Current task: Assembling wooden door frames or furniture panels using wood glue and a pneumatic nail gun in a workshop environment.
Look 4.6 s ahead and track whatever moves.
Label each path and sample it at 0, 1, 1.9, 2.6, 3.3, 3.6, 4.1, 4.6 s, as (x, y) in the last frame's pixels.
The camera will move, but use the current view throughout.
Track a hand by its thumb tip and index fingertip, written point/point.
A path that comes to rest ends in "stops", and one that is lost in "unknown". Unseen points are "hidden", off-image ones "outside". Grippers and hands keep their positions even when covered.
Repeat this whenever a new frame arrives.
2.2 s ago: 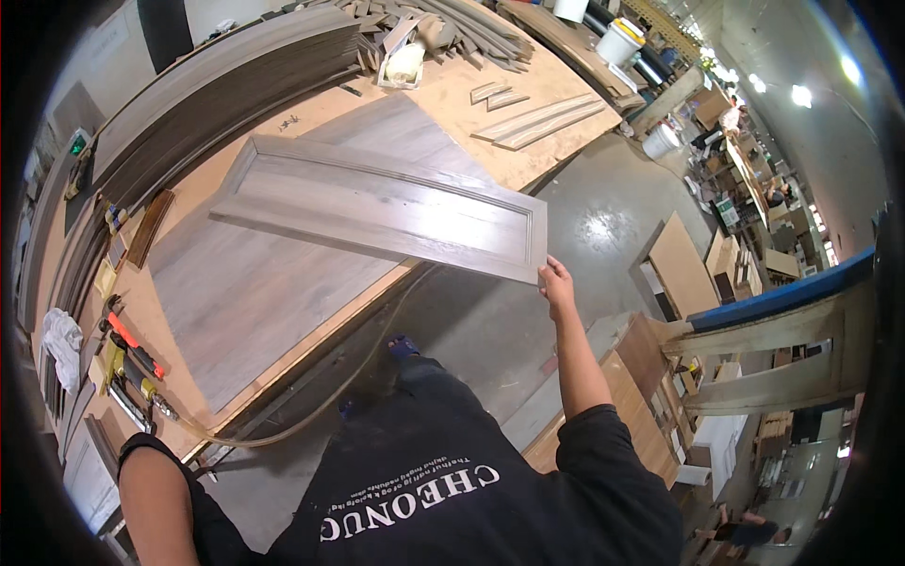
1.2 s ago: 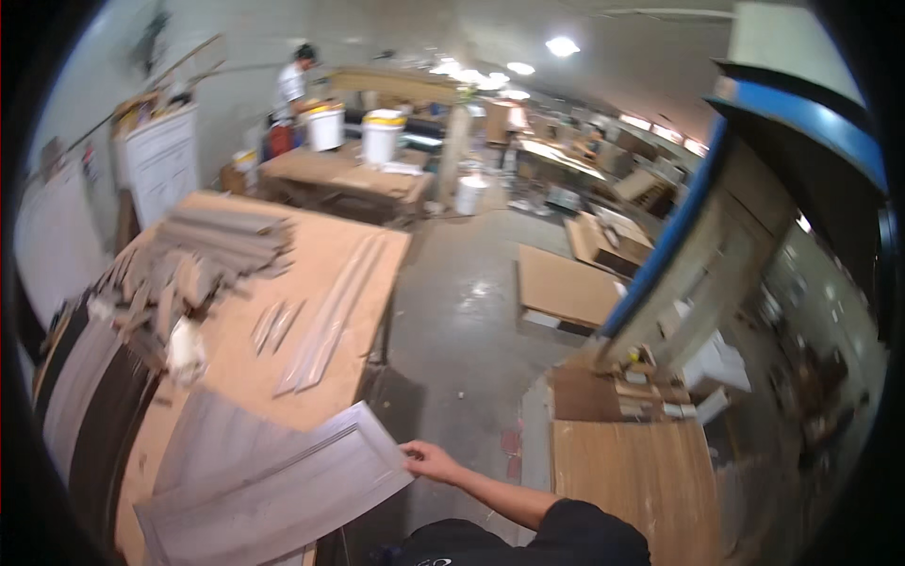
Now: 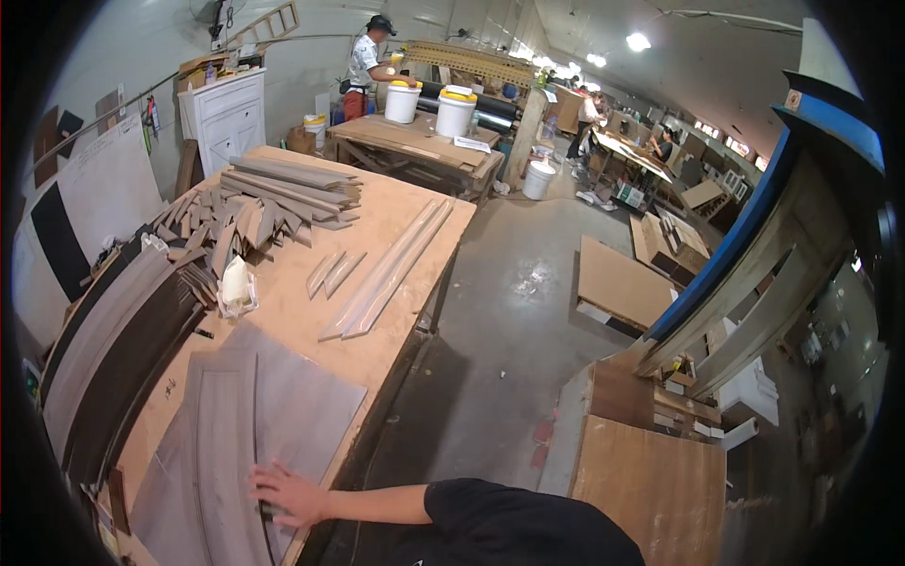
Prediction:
grey wooden cabinet door panel: (226, 460) outside (210, 532) (212, 496) (218, 502) (220, 490) (218, 480) (215, 483)
right hand: (274, 529)/(242, 502) outside outside outside outside outside outside outside

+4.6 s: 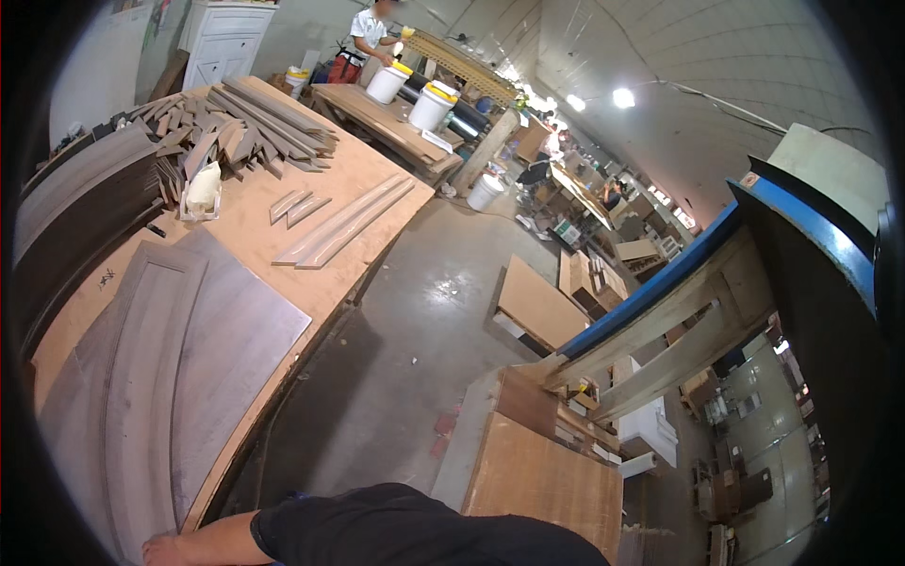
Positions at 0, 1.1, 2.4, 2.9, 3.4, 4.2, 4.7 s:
grey wooden cabinet door panel: (144, 382) (122, 482) (147, 376) (149, 367) (140, 433) (119, 488) (118, 485)

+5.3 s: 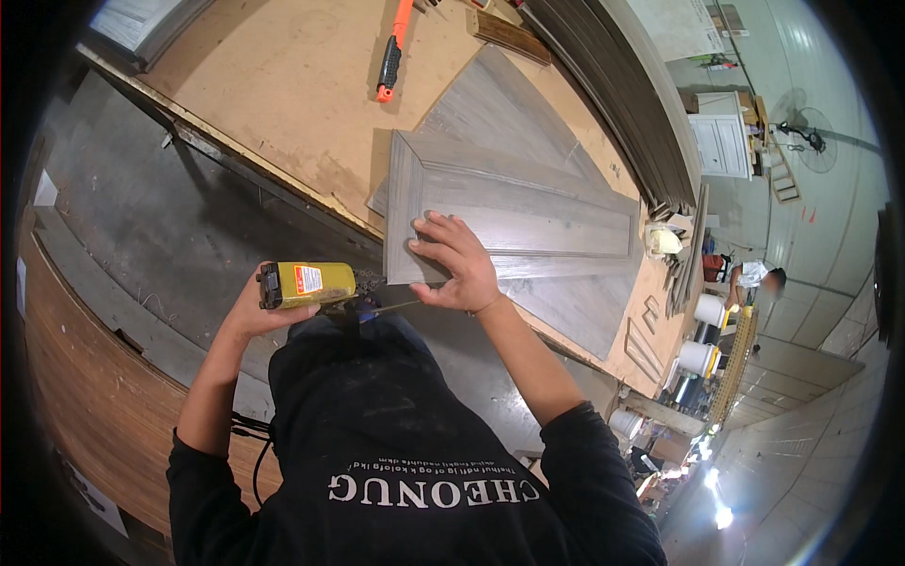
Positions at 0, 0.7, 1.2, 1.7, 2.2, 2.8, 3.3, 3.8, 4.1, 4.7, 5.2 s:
grey wooden cabinet door panel: (520, 215) (534, 223) (537, 216) (519, 238) (546, 268) (546, 269) (557, 276) (558, 275) (561, 290) (555, 289) (549, 302)
yellow pneumatic nail gun with air hose: (311, 284) (273, 163) (328, 29) stops
left hand: (313, 314)/(303, 277) (281, 198)/(262, 173) (398, 136)/(399, 112) (338, 284)/(337, 264) (445, 371)/(440, 348) (431, 366)/(428, 348) (446, 379)/(444, 361) (461, 377)/(457, 359) (459, 387)/(457, 372) (464, 387)/(462, 376) (469, 393)/(470, 385)
right hand: (419, 283)/(415, 247) (405, 283)/(405, 240) (508, 265)/(547, 264) (509, 283)/(543, 265) (518, 332)/(550, 309) (516, 366)/(526, 348) (522, 377)/(528, 362) (537, 376)/(537, 368) (502, 393)/(522, 374) (486, 390)/(501, 370) (487, 392)/(501, 373)

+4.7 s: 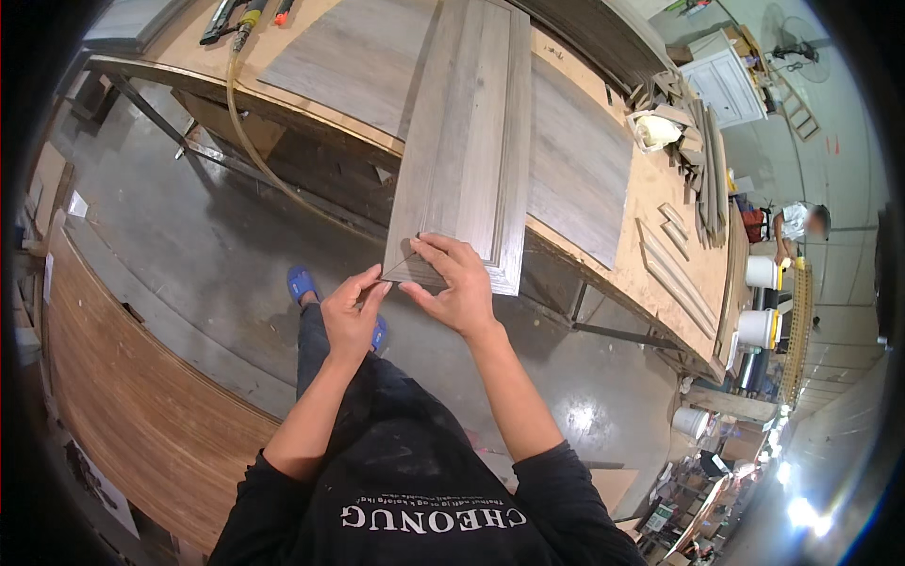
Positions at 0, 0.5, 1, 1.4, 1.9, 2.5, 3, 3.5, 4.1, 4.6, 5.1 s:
grey wooden cabinet door panel: (467, 130) (462, 144) (461, 142) (478, 111) (463, 90) (463, 141) (462, 142) (462, 143) (471, 115) (476, 127) (501, 169)
yellow pneumatic nail gun with air hose: (236, 14) (236, 14) (236, 14) (236, 14) (234, 5) (274, 239) (316, 290) (323, 290) (322, 292) (227, 10) (215, 22)
left hand: (383, 285)/(379, 269) (384, 286)/(380, 270) (377, 286)/(376, 280) (321, 171)/(315, 169) (257, 22)/(250, 7) (261, 266)/(262, 216) (301, 314)/(304, 285) (307, 327)/(318, 276) (308, 323)/(313, 277) (225, 33)/(212, 19) (363, 34)/(360, 20)
right hand: (410, 286)/(418, 246) (411, 287)/(417, 249) (408, 291)/(410, 250) (421, 296)/(422, 260) (416, 299)/(415, 259) (418, 299)/(416, 259) (423, 298)/(421, 258) (424, 301)/(422, 261) (417, 302)/(417, 267) (434, 285)/(435, 289) (563, 344)/(573, 343)

